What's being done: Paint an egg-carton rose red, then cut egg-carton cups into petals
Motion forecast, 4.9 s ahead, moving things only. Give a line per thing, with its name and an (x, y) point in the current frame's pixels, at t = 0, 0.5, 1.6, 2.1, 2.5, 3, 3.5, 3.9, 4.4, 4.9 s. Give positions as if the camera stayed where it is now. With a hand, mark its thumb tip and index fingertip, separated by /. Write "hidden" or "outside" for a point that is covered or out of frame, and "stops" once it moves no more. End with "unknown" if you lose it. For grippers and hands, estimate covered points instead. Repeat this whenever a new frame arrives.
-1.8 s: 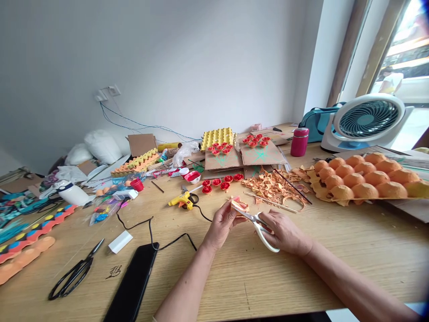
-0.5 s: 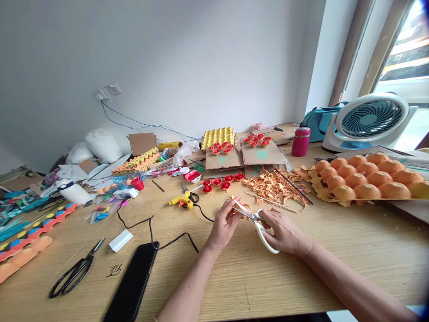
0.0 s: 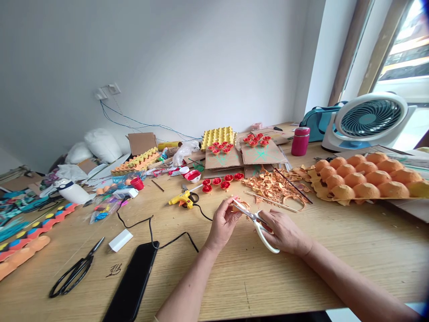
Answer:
white-handled scissors: (257, 221) (257, 221) (257, 221) (257, 221) (257, 219) (266, 213) (265, 213) (264, 213) (262, 212) (260, 213)
orange egg-carton cup: (239, 207) (237, 205) (237, 207) (235, 205) (230, 203) (238, 207) (238, 209) (239, 209) (236, 207) (235, 208)
left hand: (242, 211)/(239, 197) (240, 210)/(237, 198) (244, 213)/(240, 198) (241, 212)/(236, 197) (236, 207)/(230, 194) (238, 212)/(238, 197) (237, 212)/(240, 200) (235, 210)/(239, 199) (233, 215)/(236, 196) (234, 209)/(236, 201)
right hand: (257, 227)/(264, 230) (257, 225)/(264, 230) (257, 227)/(264, 230) (257, 227)/(264, 230) (256, 225)/(263, 229) (261, 213)/(267, 217) (260, 215)/(264, 218) (260, 219)/(265, 220) stops

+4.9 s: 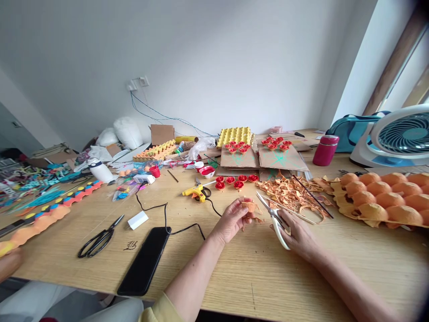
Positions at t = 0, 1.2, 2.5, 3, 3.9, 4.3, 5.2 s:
white-handled scissors: (274, 217) (270, 217) (274, 225) (287, 212) (272, 205) (268, 208) (265, 206)
orange egg-carton cup: (249, 207) (249, 211) (228, 198) (232, 200) (241, 207) (245, 213) (253, 218)
left hand: (249, 208)/(251, 201) (252, 212)/(252, 217) (233, 202)/(228, 191) (235, 206)/(232, 194) (249, 215)/(243, 200) (257, 221)/(247, 208) (265, 228)/(256, 215)
right hand: (273, 224)/(276, 226) (273, 225)/(278, 225) (282, 228)/(281, 225) (291, 218)/(298, 219) (271, 211)/(278, 217) (262, 215)/(262, 215) (259, 217)/(256, 214)

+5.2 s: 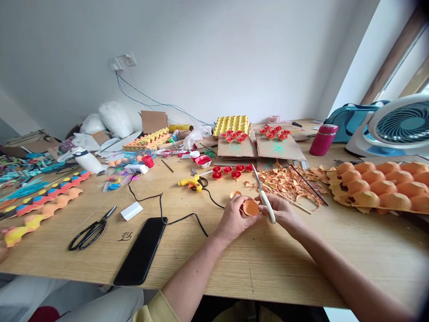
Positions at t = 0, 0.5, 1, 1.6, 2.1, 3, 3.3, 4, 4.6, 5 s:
white-handled scissors: (263, 195) (260, 198) (260, 203) (259, 207) (253, 211) stops
orange egg-carton cup: (251, 207) (250, 209) (240, 201) (234, 201) (231, 202) (236, 205) stops
left hand: (263, 217)/(254, 204) (260, 218)/(253, 205) (250, 209)/(242, 197) (245, 207)/(235, 196) (246, 207)/(230, 198) (251, 211)/(235, 200) (251, 210)/(235, 201) (243, 209)/(237, 196) (242, 209)/(240, 196) (244, 211)/(241, 200)

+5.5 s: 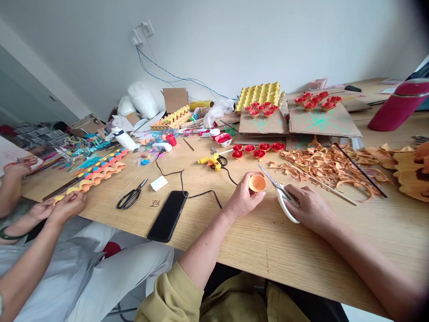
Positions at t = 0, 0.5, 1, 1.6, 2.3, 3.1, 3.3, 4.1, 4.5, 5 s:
white-handled scissors: (280, 191) (281, 189) (281, 189) (296, 178) (297, 178) (290, 183) (290, 183) (289, 182) (281, 188) (279, 188)
orange egg-carton cup: (257, 183) (256, 180) (262, 187) (267, 199) (265, 193) (245, 176) hidden hidden hidden (243, 174)
orange egg-carton cup: (259, 175) (259, 175) (259, 175) (259, 175) (259, 175) (259, 175) (260, 176) (260, 179) (257, 176) (265, 182)
left hand: (266, 194)/(262, 178) (266, 188)/(260, 175) (270, 196)/(266, 180) (269, 212)/(271, 189) (265, 202)/(267, 185) (249, 184)/(250, 168) (254, 185)/(260, 172) (261, 188)/(258, 174) (264, 186)/(254, 172) (267, 192)/(266, 178)
right hand: (280, 198)/(288, 203) (280, 197)/(288, 201) (281, 197)/(289, 201) (293, 187)/(302, 193) (293, 186)/(302, 193) (291, 189)/(300, 195) (290, 190)/(300, 195) (289, 189)/(297, 194) (282, 196)/(285, 196) (283, 198)/(284, 193)

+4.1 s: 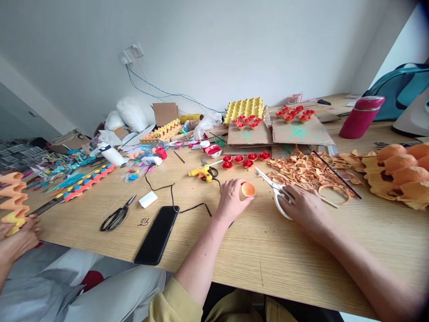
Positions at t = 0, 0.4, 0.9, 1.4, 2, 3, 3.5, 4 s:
white-handled scissors: (277, 190) (270, 197) (268, 196) (268, 197) (270, 200) (272, 200) stops
orange egg-carton cup: (248, 190) (244, 188) (251, 194) (252, 195) (249, 195) (251, 197) (253, 202) (251, 201)
left hand: (252, 198)/(248, 184) (254, 196)/(244, 182) (257, 202)/(255, 188) (257, 203)/(256, 188) (254, 204)/(255, 192) (255, 206)/(257, 192) (255, 209)/(262, 197) (253, 210)/(260, 200)
right hand: (278, 197)/(285, 201) (272, 205)/(274, 205) (272, 207)/(273, 201) (273, 208)/(278, 206) (273, 208)/(282, 210) (275, 209)/(285, 211) (274, 210)/(281, 210) (274, 211)/(283, 214)

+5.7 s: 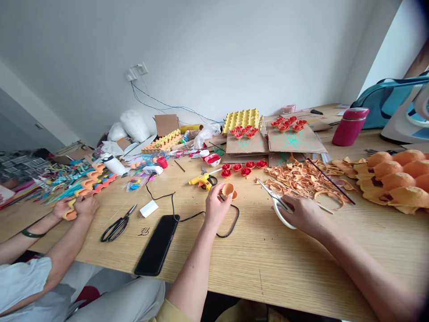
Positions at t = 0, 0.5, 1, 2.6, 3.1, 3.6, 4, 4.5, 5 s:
white-handled scissors: (276, 199) (274, 201) (276, 200) (284, 207) (284, 207) (284, 207) (280, 206) (276, 204) (276, 205)
orange egg-carton cup: (233, 194) (232, 195) (232, 195) (228, 199) (227, 198) (226, 196) (228, 196) (239, 200) (248, 205)
orange egg-carton cup: (228, 190) (243, 196) (243, 198) (243, 198) (243, 198) (243, 198) (243, 198) hidden hidden
left hand: (230, 194)/(226, 184) (246, 201)/(243, 193) (236, 200)/(235, 191) (235, 204)/(229, 186) (230, 204)/(230, 188) (232, 202)/(229, 191) (238, 202)/(231, 190) (252, 208)/(248, 192) (260, 215)/(256, 199)

